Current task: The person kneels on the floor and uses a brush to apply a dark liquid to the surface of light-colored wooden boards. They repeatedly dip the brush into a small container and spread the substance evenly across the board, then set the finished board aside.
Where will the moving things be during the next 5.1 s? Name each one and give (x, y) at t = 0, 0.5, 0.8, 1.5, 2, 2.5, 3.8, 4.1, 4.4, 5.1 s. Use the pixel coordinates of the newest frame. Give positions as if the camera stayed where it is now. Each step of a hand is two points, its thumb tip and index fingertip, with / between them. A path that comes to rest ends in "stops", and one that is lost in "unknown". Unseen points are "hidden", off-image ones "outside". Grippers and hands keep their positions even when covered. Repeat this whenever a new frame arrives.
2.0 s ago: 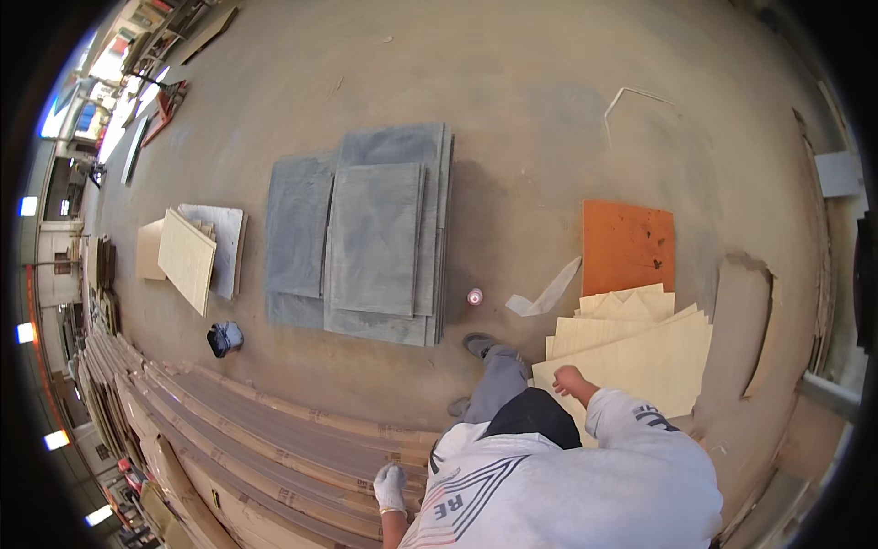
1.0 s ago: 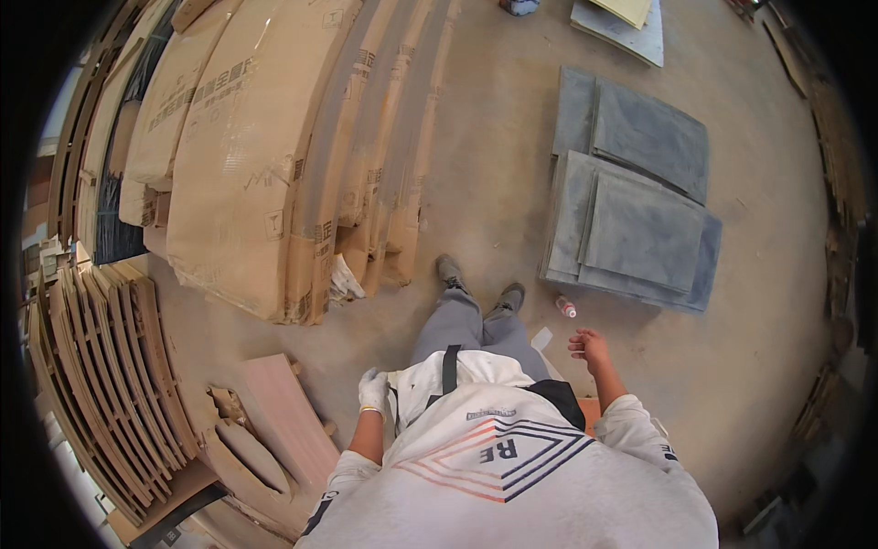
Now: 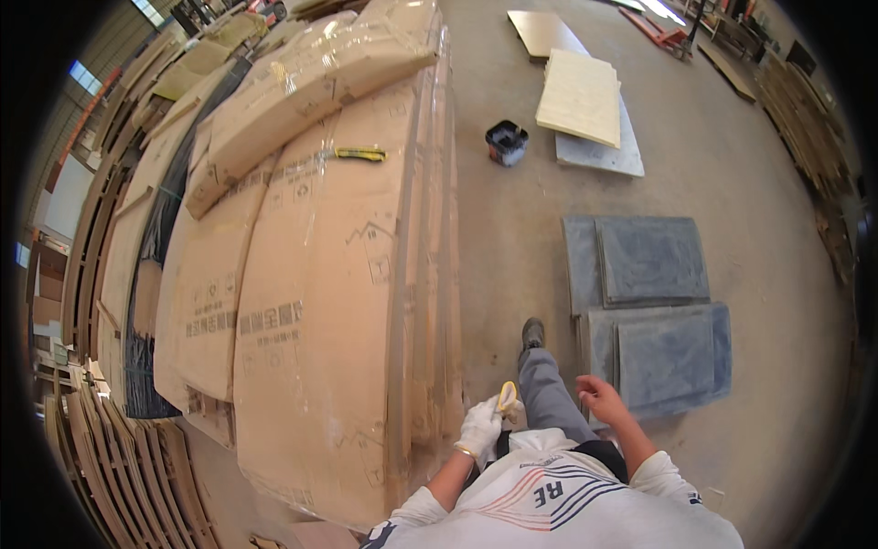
left hand: (498, 409)/(501, 397) (508, 248)/(505, 247) (508, 178)/(501, 185) (537, 101)/(529, 106) (547, 69)/(541, 74) (549, 55)/(546, 59) (551, 7)/(548, 11) (553, 4)/(552, 9) (532, 2)/(533, 6) (502, 8)/(503, 13)
right hand: (581, 395)/(578, 380) (538, 242)/(536, 238) (550, 181)/(549, 182) (545, 119)/(541, 122) (558, 70)/(554, 69) (553, 71)/(550, 73) (568, 10)/(568, 7) (576, 6)/(579, 10) (562, 24)/(560, 26) (522, 34)/(525, 42)

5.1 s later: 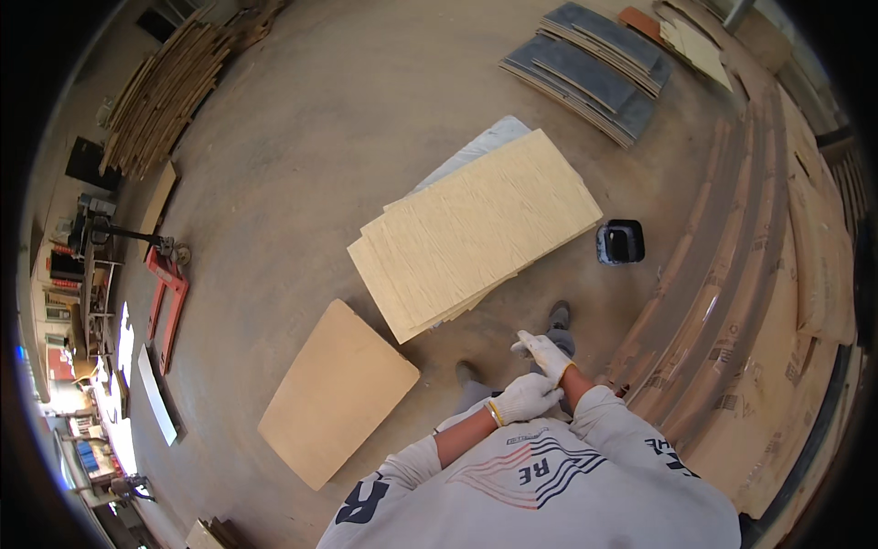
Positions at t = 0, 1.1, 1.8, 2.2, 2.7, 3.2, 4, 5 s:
left hand: (562, 394)/(550, 394) (470, 253)/(457, 240) (478, 257)/(466, 241) (495, 244)/(480, 232) stops
right hand: (518, 348)/(515, 336) (597, 241)/(606, 238) (620, 251)/(623, 250) (641, 249)/(641, 252) (632, 223)/(625, 226) (623, 228)/(620, 231) (625, 230)/(619, 234) (633, 232)/(630, 236)

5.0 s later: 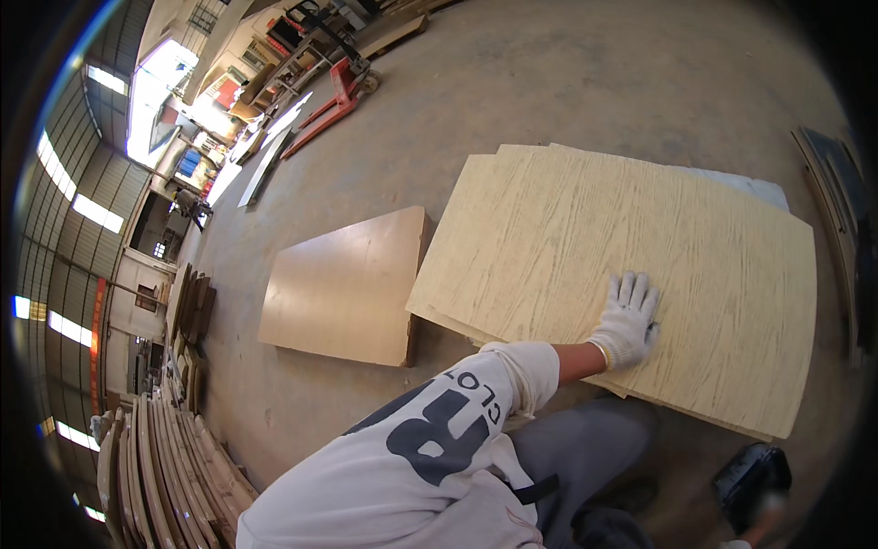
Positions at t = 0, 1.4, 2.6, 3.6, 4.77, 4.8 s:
wide flat brush: hidden (746, 494) (763, 484) (761, 484) (755, 492) (755, 491)
right hand: (772, 489)/(765, 489) (744, 506)/(747, 494) (771, 485)/(765, 495) (761, 490)/(762, 486) (752, 498)/(754, 499) (751, 496)/(754, 499)

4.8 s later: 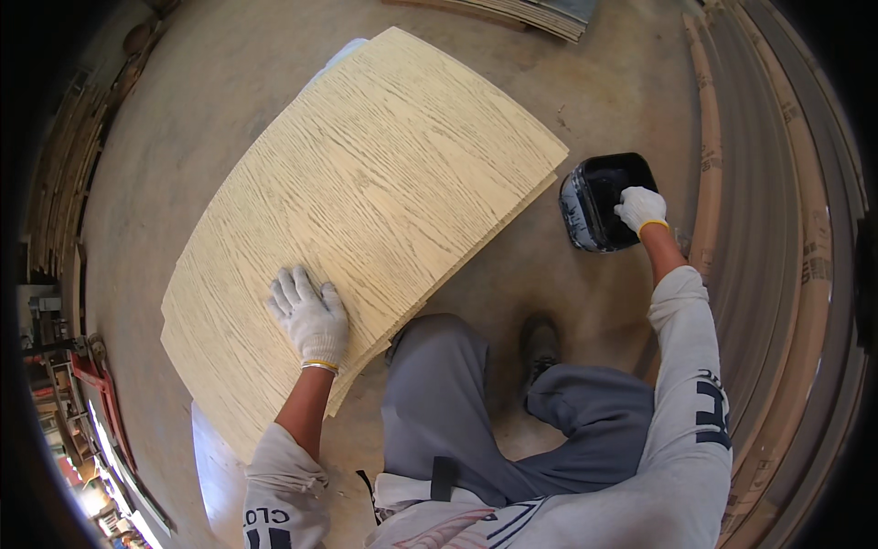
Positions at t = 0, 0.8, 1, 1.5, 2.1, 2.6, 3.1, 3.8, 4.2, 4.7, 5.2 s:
wide flat brush: (619, 200) (622, 206) (620, 201) (632, 206) (632, 202) (655, 213) (626, 208) (636, 215) stops
left hand: (324, 287)/(295, 271) (328, 286)/(296, 269) (327, 286)/(296, 271) (331, 284)/(300, 267) (334, 283)/(302, 266) (344, 278)/(314, 261) (331, 284)/(302, 267) unknown
right hand: (621, 207)/(628, 204) (630, 188)/(628, 197) (632, 188)/(630, 195) (642, 203)/(643, 211) (645, 202)/(648, 205) (668, 227)/(673, 220) (613, 275)/(612, 280) (601, 264)/(599, 272) stops

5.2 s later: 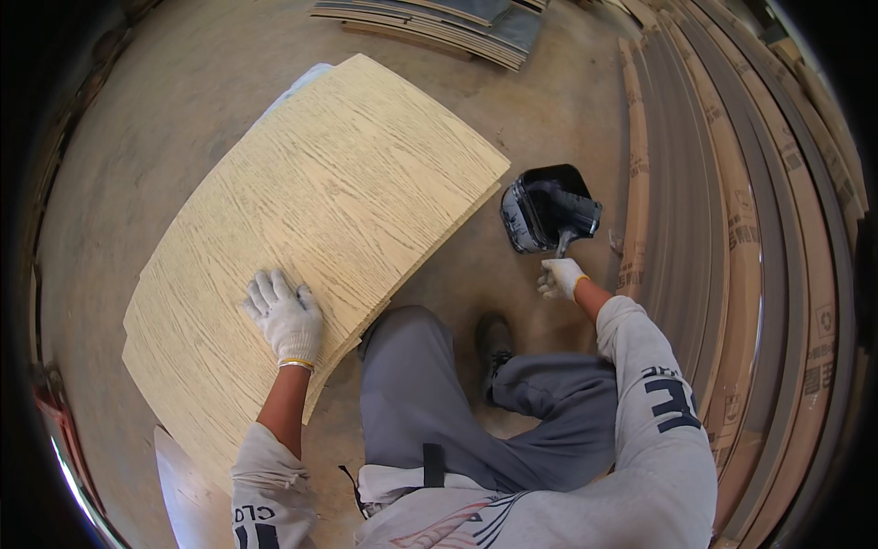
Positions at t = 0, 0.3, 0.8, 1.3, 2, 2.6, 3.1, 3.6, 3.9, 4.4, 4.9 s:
wide flat brush: (573, 218) (571, 214) (571, 213) (568, 212) (565, 218) (562, 211) (572, 209) (577, 212) (582, 209) (572, 199) (400, 149)
right hand: (542, 260)/(540, 270) (543, 256)/(541, 261) (544, 257)/(542, 263) (542, 255)/(541, 264) (552, 254)/(555, 266) (566, 244)/(574, 243) (599, 216)/(602, 208) (608, 221)/(605, 229) (612, 224)/(602, 232) (600, 222)/(600, 214) (453, 186)/(450, 157)

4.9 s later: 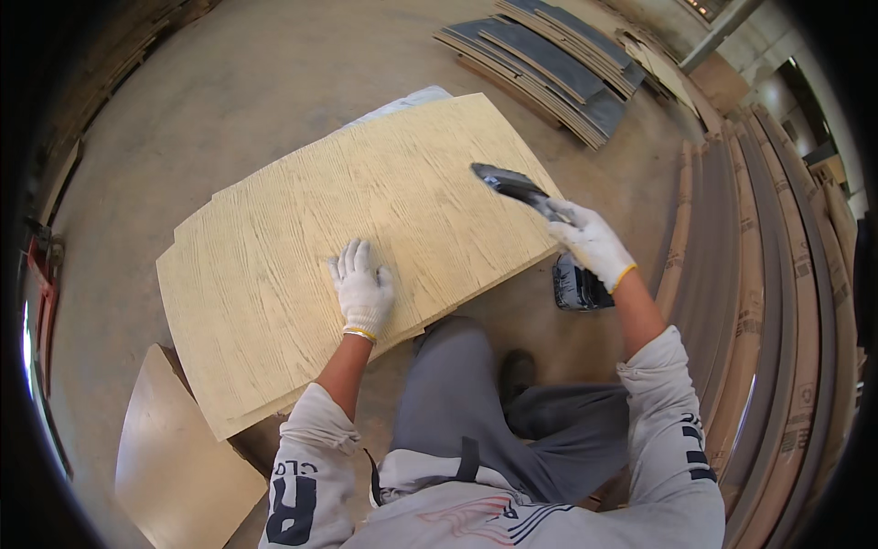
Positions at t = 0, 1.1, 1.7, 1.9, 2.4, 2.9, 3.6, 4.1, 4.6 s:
wide flat brush: (516, 187) (379, 267) (379, 251) (441, 165) (362, 170) (302, 176) (265, 302) (312, 219) (347, 199)
left hand: (379, 268)/(361, 243) (253, 337)/(240, 315) (256, 342)/(229, 329) (266, 326)/(239, 312) (265, 320)/(245, 308) (429, 390)/(418, 380) (452, 384)/(443, 369) (466, 365)/(457, 351) (466, 369)/(458, 356)
right hand: (550, 228)/(548, 206) (409, 296)/(402, 276) (424, 260)/(411, 248) (465, 181)/(462, 180) (385, 180)/(383, 182) (328, 174)/(325, 172) (300, 280)/(286, 279) (337, 216)/(330, 209) (378, 206)/(370, 197)

